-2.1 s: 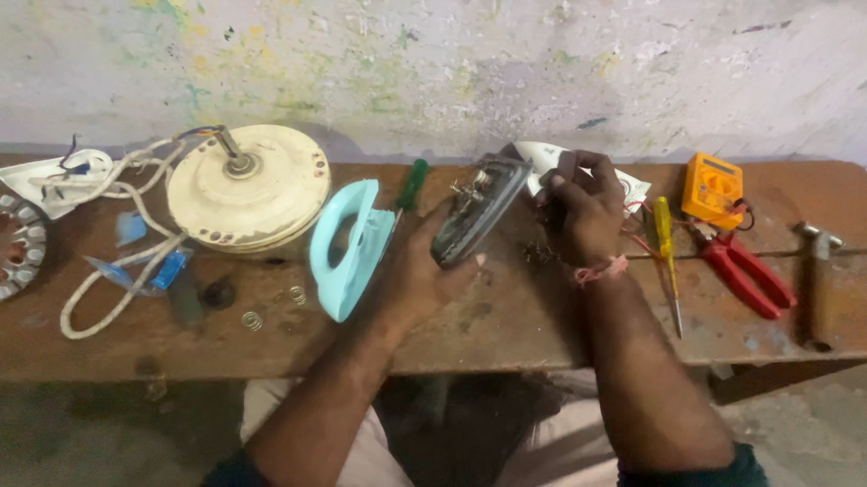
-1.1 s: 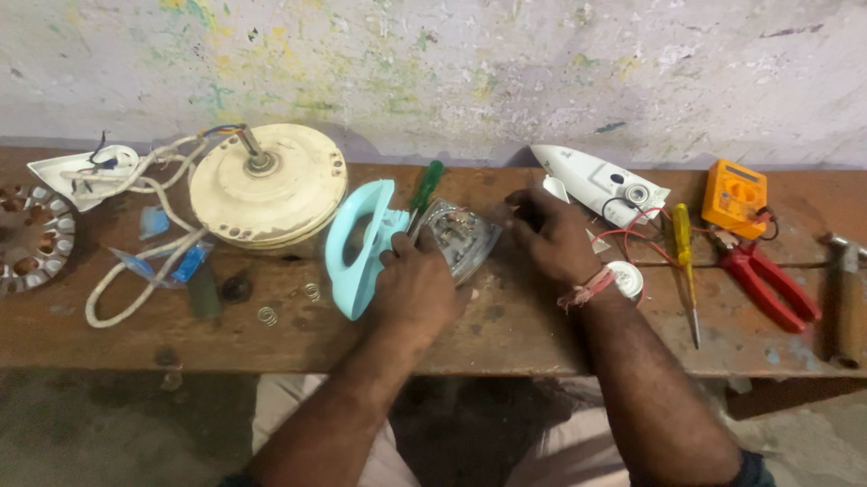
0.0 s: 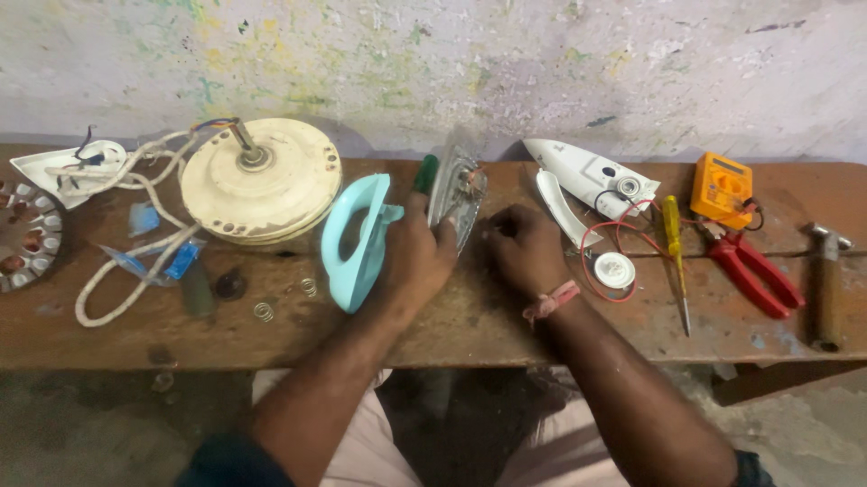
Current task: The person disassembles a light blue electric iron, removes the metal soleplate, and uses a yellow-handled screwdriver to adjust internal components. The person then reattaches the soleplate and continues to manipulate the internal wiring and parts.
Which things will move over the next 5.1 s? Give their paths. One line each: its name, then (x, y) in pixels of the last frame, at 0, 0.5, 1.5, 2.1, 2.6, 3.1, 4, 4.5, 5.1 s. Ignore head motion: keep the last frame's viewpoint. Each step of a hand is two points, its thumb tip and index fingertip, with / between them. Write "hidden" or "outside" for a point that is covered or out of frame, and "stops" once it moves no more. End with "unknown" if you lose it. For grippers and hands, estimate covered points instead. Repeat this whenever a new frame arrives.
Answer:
small dark piece of sandpaper: (496, 227) (487, 230) (461, 251) hidden hidden hidden hidden hidden hidden
left hand: (448, 221)/(431, 202) (448, 241)/(436, 186) (445, 232)/(433, 181) (446, 232)/(434, 177) stops
right hand: (490, 235)/(495, 225) (477, 248)/(485, 226) (463, 261)/(454, 245) (465, 266)/(454, 247) (461, 258)/(456, 239) (455, 271)/(445, 243) (465, 256)/(461, 242) (464, 266)/(459, 253) (465, 260)/(453, 234)

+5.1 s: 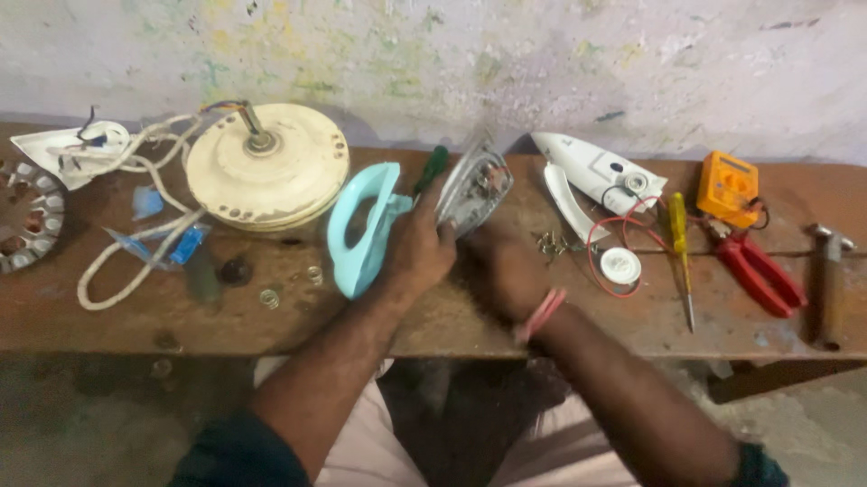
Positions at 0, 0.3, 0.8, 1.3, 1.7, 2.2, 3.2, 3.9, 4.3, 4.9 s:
grey metal iron soleplate: (474, 191) (475, 189) (476, 184) (475, 186) (472, 191) (510, 195) (486, 155) (448, 166) stops
small dark piece of sandpaper: hidden hidden hidden hidden hidden hidden (501, 218) (487, 221) (479, 224) (476, 225)
left hand: (451, 222)/(446, 166) (451, 223)/(445, 170) (449, 225)/(446, 169) (450, 222)/(445, 169) (450, 225)/(444, 174) (507, 215)/(487, 196) (480, 203)/(473, 193) (464, 219)/(455, 212) stops
right hand: (472, 252)/(461, 225) (474, 247)/(469, 236) (471, 251)/(464, 236) (474, 245)/(470, 236) (469, 253)/(467, 235) (469, 268)/(461, 252) (502, 240)/(494, 218) (481, 239)/(483, 228) (482, 249)/(475, 221) (482, 260)/(476, 236)

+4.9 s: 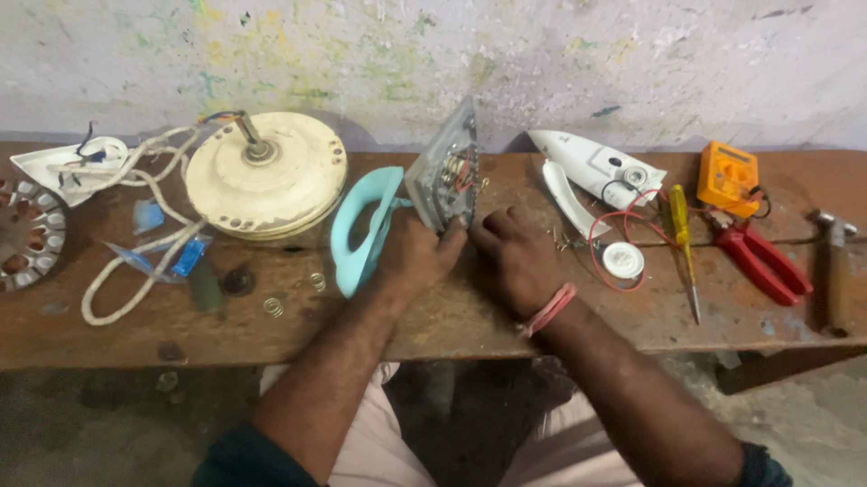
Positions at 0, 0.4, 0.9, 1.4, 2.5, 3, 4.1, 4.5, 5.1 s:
grey metal iron soleplate: (447, 170) (457, 179) (456, 175) (459, 180) (453, 179) (452, 179) (452, 177) (445, 202) (429, 240)
small dark piece of sandpaper: (474, 227) (478, 233) (478, 237) (477, 237) (477, 239) (479, 235) (481, 232) (477, 243) (466, 263)
left hand: (464, 220)/(455, 217) (465, 227)/(458, 221) (465, 228)/(454, 228) (466, 230)/(458, 229) (468, 229)/(458, 228) (469, 230)/(460, 223) (468, 228)/(456, 227) (462, 241)/(460, 227) (447, 272)/(441, 247)
right hand: (481, 262)/(474, 238) (482, 254)/(476, 241) (481, 254)/(479, 245) (482, 255)/(478, 245) (480, 255)/(477, 245) (481, 253)/(479, 244) (486, 247)/(481, 239) (482, 257)/(476, 242) (471, 280)/(465, 264)

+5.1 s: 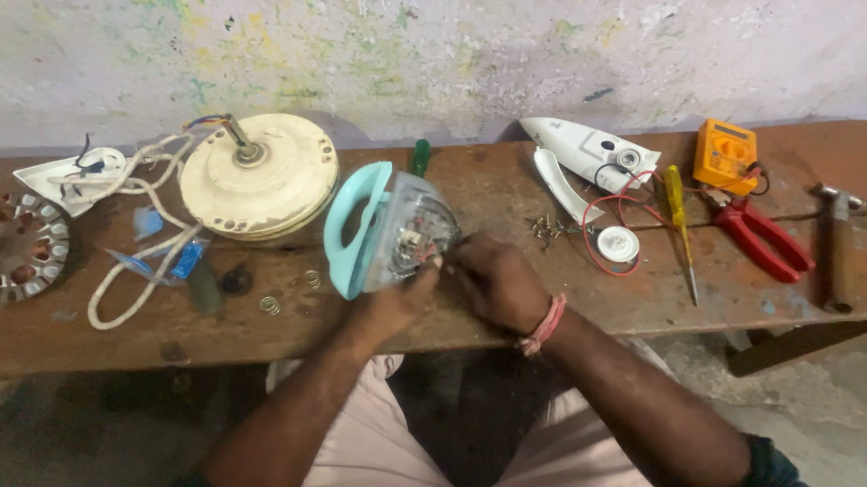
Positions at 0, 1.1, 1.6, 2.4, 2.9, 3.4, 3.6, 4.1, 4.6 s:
grey metal iron soleplate: (413, 233) (417, 234) (423, 229) (413, 231) (417, 214) (431, 231) (420, 231) stops
small dark piece of sandpaper: (451, 254) (456, 251) (466, 244) (457, 252) (473, 242) (500, 221) (488, 216) (460, 248) (491, 221)
left hand: (433, 264)/(426, 240) (439, 262)/(431, 237) (442, 260)/(434, 239) (439, 256)/(431, 233) (431, 238)/(436, 231) (419, 269)/(415, 239) (415, 269)/(408, 242) (421, 270)/(411, 244) (425, 270)/(418, 245)
right hand: (456, 270)/(450, 256) (457, 264)/(454, 252) (459, 264)/(463, 255) (460, 263)/(462, 254) (475, 250)/(469, 240) (501, 236)/(503, 205) (483, 268)/(477, 250) (454, 285)/(462, 236) (494, 234)/(506, 208)

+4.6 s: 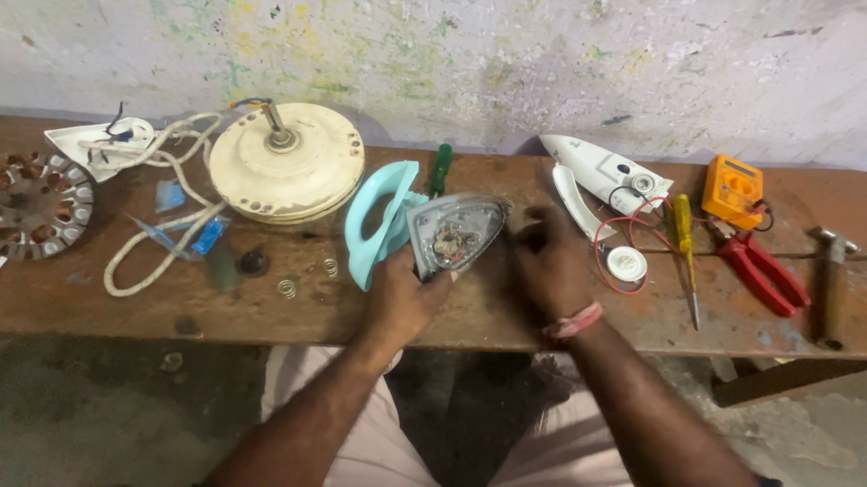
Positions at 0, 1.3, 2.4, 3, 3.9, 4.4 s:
small dark piece of sandpaper: (516, 227) (501, 240) hidden (502, 235) (468, 262) hidden
left hand: (453, 269)/(447, 244) (452, 281)/(438, 229) (451, 276)/(433, 226) (453, 276)/(431, 226) (450, 271)/(439, 224) (447, 270)/(435, 235)
right hand: (518, 241)/(532, 217) (506, 246)/(502, 232) (490, 264)/(485, 247) (499, 250)/(495, 238) (486, 265)/(477, 251) (490, 266)/(485, 251)

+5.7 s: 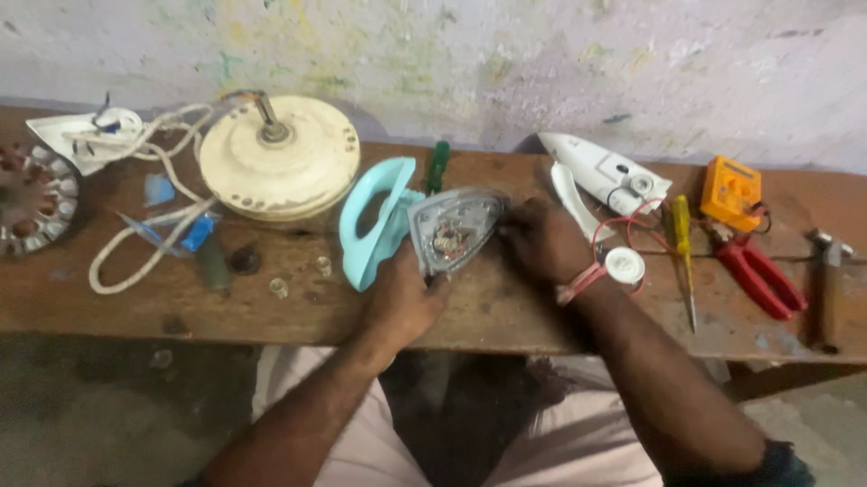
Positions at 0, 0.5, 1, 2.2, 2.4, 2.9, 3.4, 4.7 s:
grey metal iron soleplate: (454, 229) (453, 229) (456, 227) (457, 223) (454, 227) (456, 225) (464, 213) (481, 218)
small dark piece of sandpaper: (501, 222) hidden hidden hidden (499, 229) (533, 226) (570, 222) (530, 225)
left hand: (448, 273)/(432, 237) (447, 270)/(431, 234) (446, 272)/(432, 235) (447, 271)/(435, 234) (448, 268)/(434, 227) (446, 269)/(438, 223) (443, 245)/(435, 225) (474, 271)/(464, 239)
right hand: (494, 241)/(492, 231) (485, 254)/(478, 238) (486, 268)/(475, 251) (486, 264)/(477, 253) (490, 249)/(489, 242) (481, 266)/(475, 252) (558, 230)/(558, 220) (520, 233)/(513, 219)

